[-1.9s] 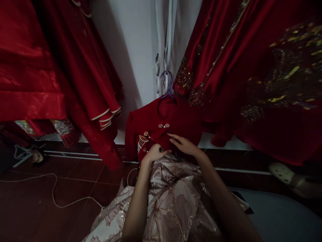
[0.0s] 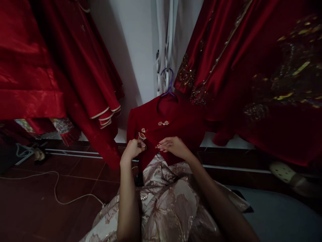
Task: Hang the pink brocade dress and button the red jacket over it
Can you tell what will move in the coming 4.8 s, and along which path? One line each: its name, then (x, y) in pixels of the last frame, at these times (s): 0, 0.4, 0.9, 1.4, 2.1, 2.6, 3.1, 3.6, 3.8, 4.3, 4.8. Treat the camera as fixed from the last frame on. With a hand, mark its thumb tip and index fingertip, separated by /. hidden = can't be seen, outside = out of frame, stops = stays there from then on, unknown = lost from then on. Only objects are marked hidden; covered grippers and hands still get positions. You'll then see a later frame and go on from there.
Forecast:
left hand: (145, 149)/(146, 148) (147, 152)/(146, 151) (147, 151)/(147, 151) (143, 152)/(144, 147) (149, 153)/(148, 147) (150, 154)/(146, 150) (150, 150)/(147, 148) (151, 150)/(148, 147) (149, 139)/(148, 136) (147, 134)/(148, 132) (162, 124)/(161, 124)
right hand: (159, 148)/(159, 145) (148, 148)/(149, 147) (150, 148)/(148, 147) (155, 150)/(156, 145) (157, 147)/(157, 147) (155, 149)/(154, 147) (151, 149)/(152, 148) (152, 150)/(153, 148) (157, 154)/(157, 152) (159, 158)/(157, 155) (173, 157)/(170, 155)

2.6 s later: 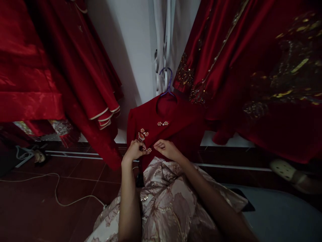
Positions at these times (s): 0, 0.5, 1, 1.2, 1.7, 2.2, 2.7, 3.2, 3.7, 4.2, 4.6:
red jacket with jeweled buttons: (165, 127) (165, 127) (165, 127) (165, 127) (165, 127) (166, 127) (167, 130) (171, 129) (167, 115) (135, 156) (135, 156)
pink brocade dress: (167, 202) (167, 202) (167, 202) (167, 202) (167, 202) (167, 202) (167, 202) (167, 202) (167, 202) (170, 184) (171, 185)
left hand: (150, 154)/(147, 151) (150, 150)/(147, 149) (151, 150)/(148, 147) (148, 140)/(148, 136) (146, 134)/(148, 132) (162, 124)/(161, 124) (165, 125)/(167, 124) (147, 116)/(149, 106) (128, 113)/(127, 108) (136, 124)/(132, 112) (142, 111)/(142, 111)
right hand: (155, 149)/(154, 147) (151, 150)/(152, 148) (152, 150)/(153, 148) (157, 154)/(157, 152) (159, 158)/(157, 155) (174, 157)/(171, 155) (175, 144)/(172, 143) (168, 113)/(182, 110) (190, 108)/(196, 116) (198, 110)/(198, 114) (199, 110)/(199, 112)

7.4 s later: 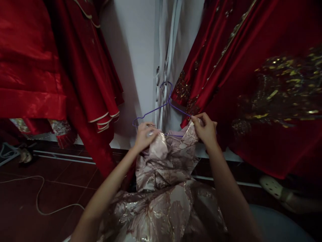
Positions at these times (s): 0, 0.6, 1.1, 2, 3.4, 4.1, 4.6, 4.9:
red jacket with jeweled buttons: (130, 168) (130, 168) (130, 168) hidden (136, 140) (156, 125) (162, 124) (164, 126)
pink brocade dress: (164, 190) (161, 193) (161, 193) (162, 192) (159, 209) stops
left hand: (158, 134)/(158, 133) (125, 129)/(126, 127) (140, 118)/(141, 118) unknown
right hand: (193, 118)/(194, 120) (191, 118)/(192, 120) (191, 118)/(192, 121) (188, 119)/(190, 121) (158, 128)/(155, 130) (174, 120)/(172, 115) (211, 127)/(208, 123) (196, 127)/(196, 124)

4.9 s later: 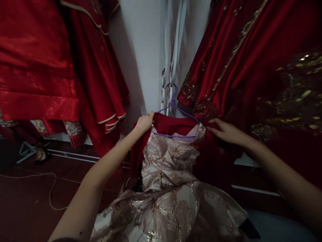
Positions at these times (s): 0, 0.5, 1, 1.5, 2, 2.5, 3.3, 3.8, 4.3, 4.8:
red jacket with jeweled buttons: (174, 128) (177, 137) (172, 138) stops
left hand: (151, 118)/(152, 116) (153, 123)/(152, 115) (168, 136)/(171, 131) (168, 142)/(167, 136) (165, 143)/(166, 142) (170, 147)/(170, 145) stops
right hand: (207, 130)/(208, 126) (175, 134)/(177, 131) (177, 139)/(176, 137) (172, 144)/(173, 138) (171, 144)/(171, 140) (174, 143)/(170, 138) stops

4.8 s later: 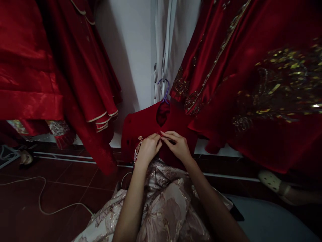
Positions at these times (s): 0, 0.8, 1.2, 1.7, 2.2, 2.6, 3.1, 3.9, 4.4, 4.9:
left hand: (161, 142)/(162, 141) (158, 142)/(160, 141) (157, 139)/(161, 139) (153, 145)/(152, 144) (155, 156)/(158, 155) (152, 153)/(153, 154) (154, 148)/(151, 148) (141, 147)/(145, 140) (139, 145)/(142, 140) (144, 142)/(142, 139)
right hand: (164, 139)/(161, 132) (174, 147)/(173, 145) (170, 143)/(167, 145) (164, 149)/(163, 140) (154, 157)/(158, 151) (154, 157)/(157, 151) (156, 149)/(156, 147) (158, 146)/(159, 145) (148, 141)/(149, 139) (147, 140)/(147, 139)

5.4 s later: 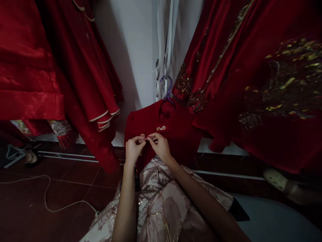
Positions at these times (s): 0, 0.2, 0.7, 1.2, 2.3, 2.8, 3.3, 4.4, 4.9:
left hand: (145, 142)/(145, 139) (145, 142)/(145, 139) (143, 159)/(146, 151) (145, 158)/(141, 146) (150, 156)/(149, 147) (155, 155)/(148, 142) (146, 156)/(143, 147) (150, 149)/(151, 148) (152, 151)/(152, 150)
right hand: (150, 139)/(149, 138) (149, 139)/(148, 138) (168, 153)/(165, 154) (162, 158)/(163, 154) (162, 154)/(165, 152) (162, 153)/(163, 150) (164, 152)/(165, 149) (155, 148)/(156, 145) (154, 148)/(155, 145)

